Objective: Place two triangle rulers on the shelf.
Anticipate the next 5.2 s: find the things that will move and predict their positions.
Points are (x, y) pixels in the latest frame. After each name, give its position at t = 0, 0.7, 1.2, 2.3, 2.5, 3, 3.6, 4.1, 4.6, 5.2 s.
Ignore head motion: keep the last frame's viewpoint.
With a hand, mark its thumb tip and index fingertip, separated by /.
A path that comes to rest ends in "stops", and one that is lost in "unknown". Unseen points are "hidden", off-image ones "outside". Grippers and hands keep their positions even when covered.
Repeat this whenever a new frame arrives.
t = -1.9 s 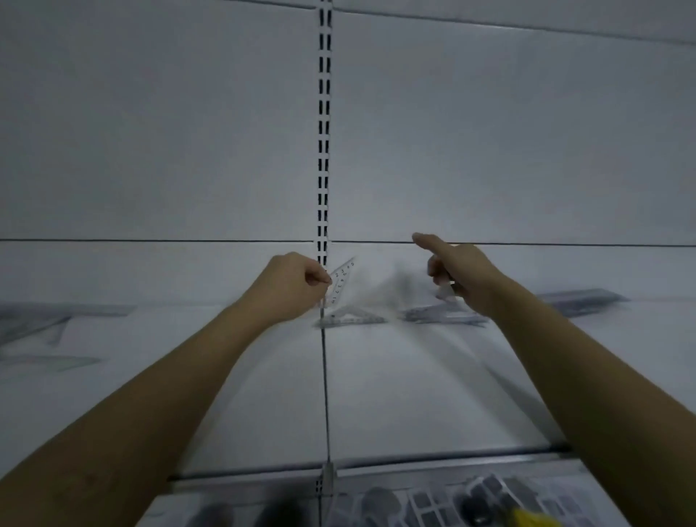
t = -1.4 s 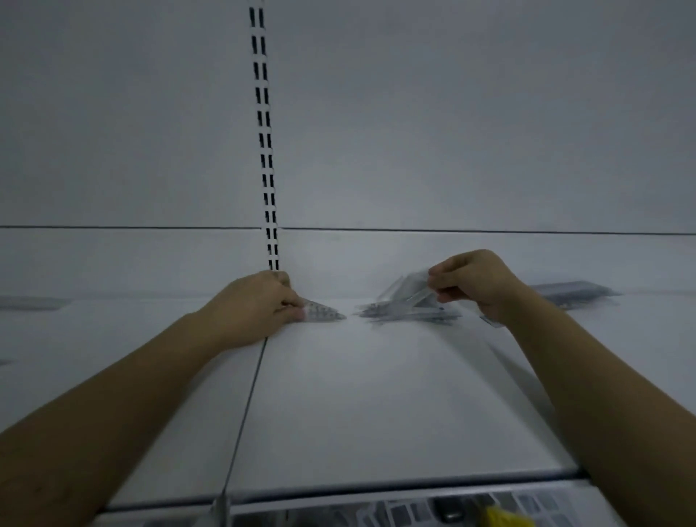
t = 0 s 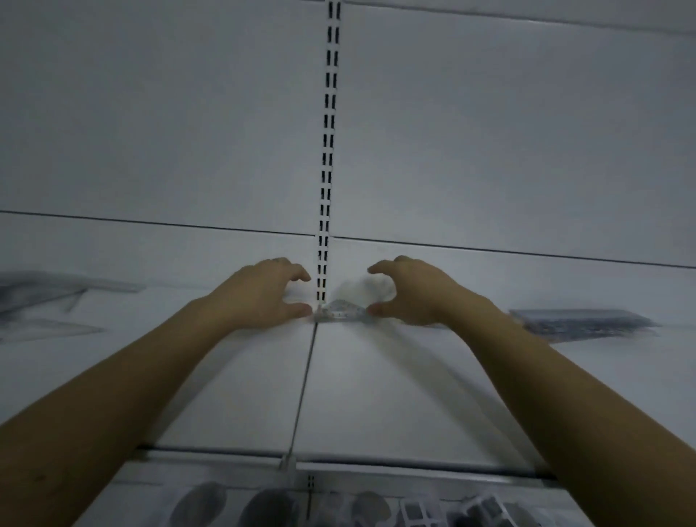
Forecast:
clear triangle ruler: hidden outside outside outside outside (202, 284) (416, 266) (457, 282) (461, 319) (446, 314)
clear triangle ruler: hidden outside (15, 330) outside outside (282, 301) (454, 300) (462, 319) (467, 330) hidden
left hand: (314, 306)/(310, 275) outside outside outside outside (189, 292)/(198, 293) (396, 270)/(408, 261) (440, 287)/(446, 281) (451, 317)/(454, 312) (434, 320)/(438, 304)
right hand: (363, 310)/(369, 266) outside/(4, 301) outside/(29, 306) outside outside (297, 265)/(289, 276) (478, 282)/(483, 288) (462, 293)/(491, 304) (489, 281)/(485, 286) (449, 329)/(456, 292)

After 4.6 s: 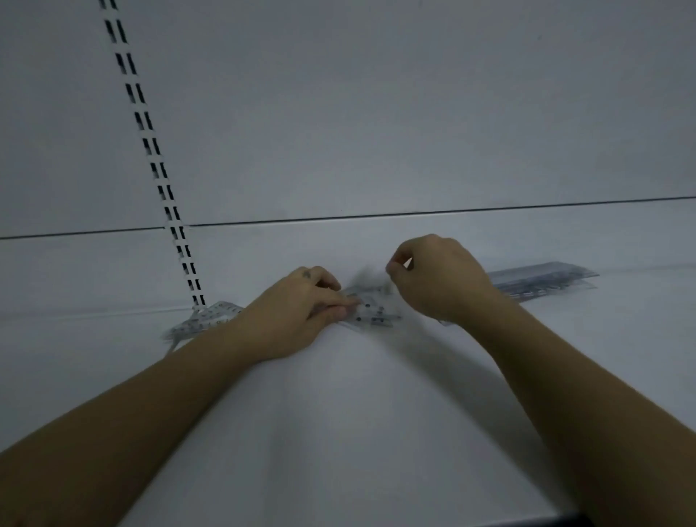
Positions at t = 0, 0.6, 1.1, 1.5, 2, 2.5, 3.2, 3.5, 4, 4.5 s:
clear triangle ruler: (364, 305) (352, 301) (335, 297) hidden hidden hidden hidden hidden hidden hidden
left hand: (348, 306)/(359, 297) (335, 311)/(343, 290) (330, 313)/(328, 266) (64, 314)/(59, 251) outside outside outside outside outside outside
right hand: (388, 256)/(390, 261) (352, 320)/(365, 271) (337, 319)/(353, 275) (67, 345)/(69, 245) outside outside outside outside outside outside/(2, 285)

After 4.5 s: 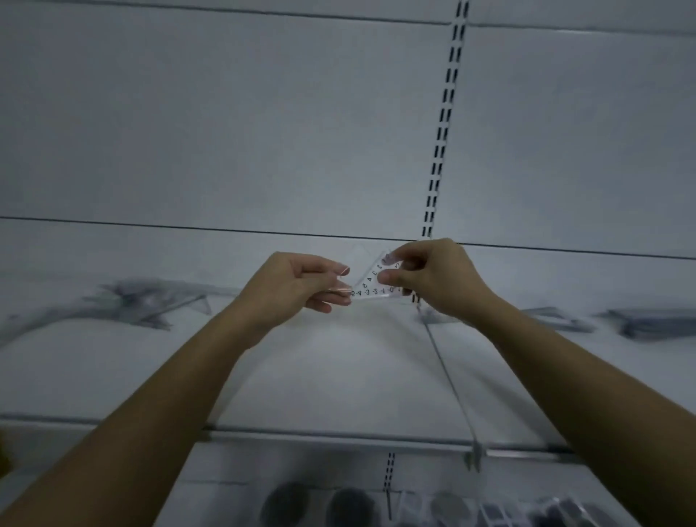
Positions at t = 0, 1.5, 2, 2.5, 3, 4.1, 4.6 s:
clear triangle ruler: (348, 279) (459, 310) hidden hidden hidden hidden hidden
numbered triangle ruler: (378, 280) (456, 309) (450, 312) stops
clear triangle ruler: hidden hidden hidden (20, 321) (18, 313) (14, 279) (184, 280)
clear triangle ruler: hidden hidden hidden hidden hidden (118, 276) (261, 279)
left hand: (336, 277)/(347, 273) (440, 316)/(436, 303) (427, 304)/(414, 282) (177, 321)/(164, 302) (34, 322)/(20, 318) (14, 298)/(38, 289) (168, 283)/(181, 265)
right hand: (375, 277)/(383, 265) (459, 323)/(454, 294) (439, 310)/(432, 272) (245, 335)/(242, 294) (120, 334)/(145, 300) (145, 268)/(153, 280) (299, 286)/(295, 277)

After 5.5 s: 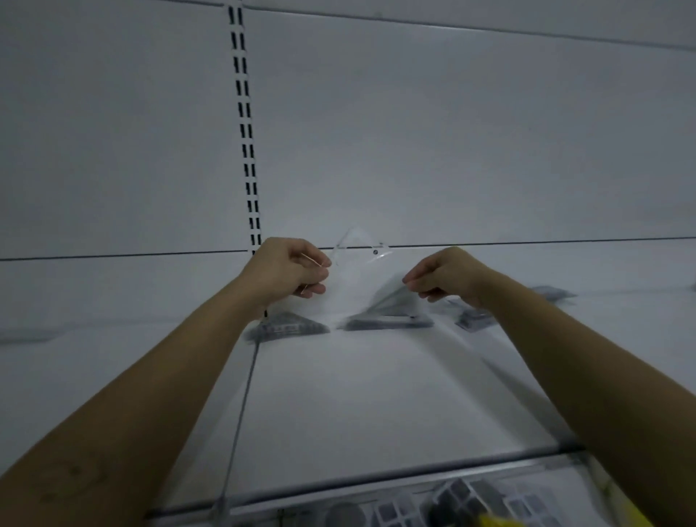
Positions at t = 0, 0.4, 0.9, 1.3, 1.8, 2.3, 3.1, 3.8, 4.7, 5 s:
clear triangle ruler: (355, 249) (377, 246) (397, 287) (403, 307) (395, 311) (391, 318) hidden hidden hidden hidden
clear triangle ruler: (394, 300) (379, 311) (388, 316) hidden hidden hidden hidden hidden hidden hidden
left hand: (324, 275)/(326, 269) (349, 261)/(352, 255) (362, 285)/(365, 279) (386, 296)/(376, 293) (375, 319)/(377, 308) (350, 307)/(339, 272) outside outside outside outside
right hand: (412, 290)/(410, 285) (387, 301)/(387, 299) (441, 265)/(427, 267) (408, 295)/(410, 288) (407, 323)/(399, 301) (366, 305)/(359, 261) outside outside outside (44, 303)/(35, 299)

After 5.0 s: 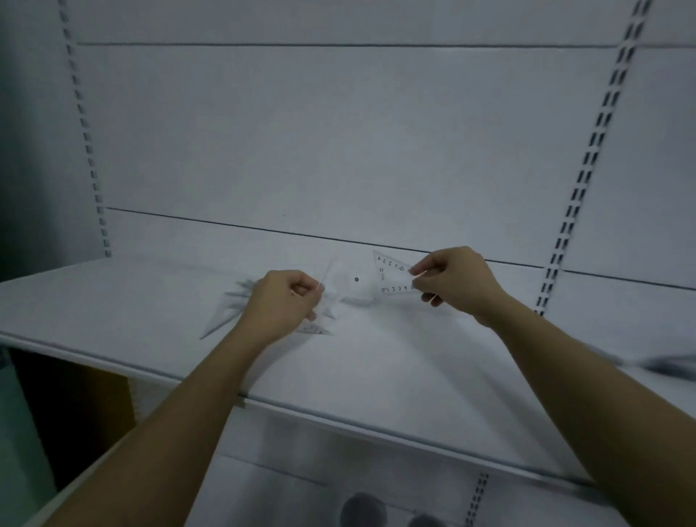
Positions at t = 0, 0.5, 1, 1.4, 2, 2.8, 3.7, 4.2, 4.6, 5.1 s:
clear triangle ruler: (343, 283) (570, 285) outside outside outside outside outside hidden hidden hidden
numbered triangle ruler: (393, 275) (610, 294) outside outside outside outside outside outside outside outside
left hand: (318, 291)/(320, 295) (531, 288)/(540, 289) (692, 317)/(695, 298) outside outside outside outside outside outside outside
right hand: (420, 282)/(415, 279) (653, 288)/(641, 284) outside outside outside outside outside outside outside outside

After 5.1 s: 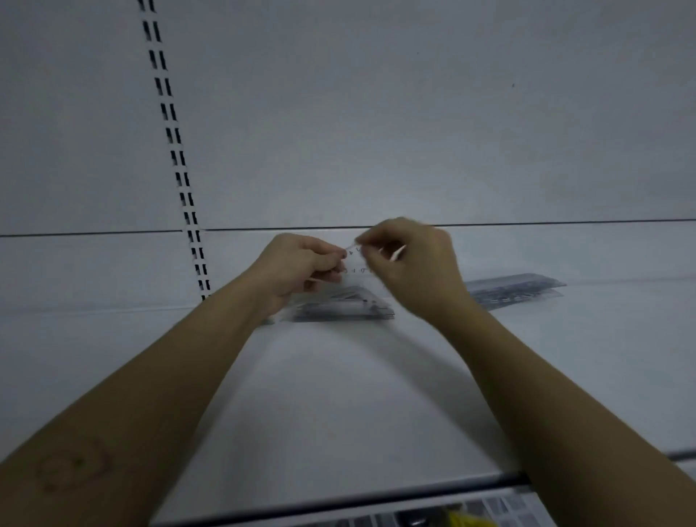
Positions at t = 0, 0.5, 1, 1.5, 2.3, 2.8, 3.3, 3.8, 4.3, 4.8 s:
numbered triangle ruler: (357, 264) (350, 287) (350, 299) hidden hidden hidden hidden hidden hidden hidden
left hand: (341, 261)/(347, 260) (338, 301)/(331, 284) (331, 315)/(336, 296) (192, 301)/(184, 260) outside outside outside outside outside outside
right hand: (364, 246)/(356, 240) (367, 278)/(371, 277) (357, 313)/(363, 290) (212, 308)/(216, 238) outside outside outside outside outside outside

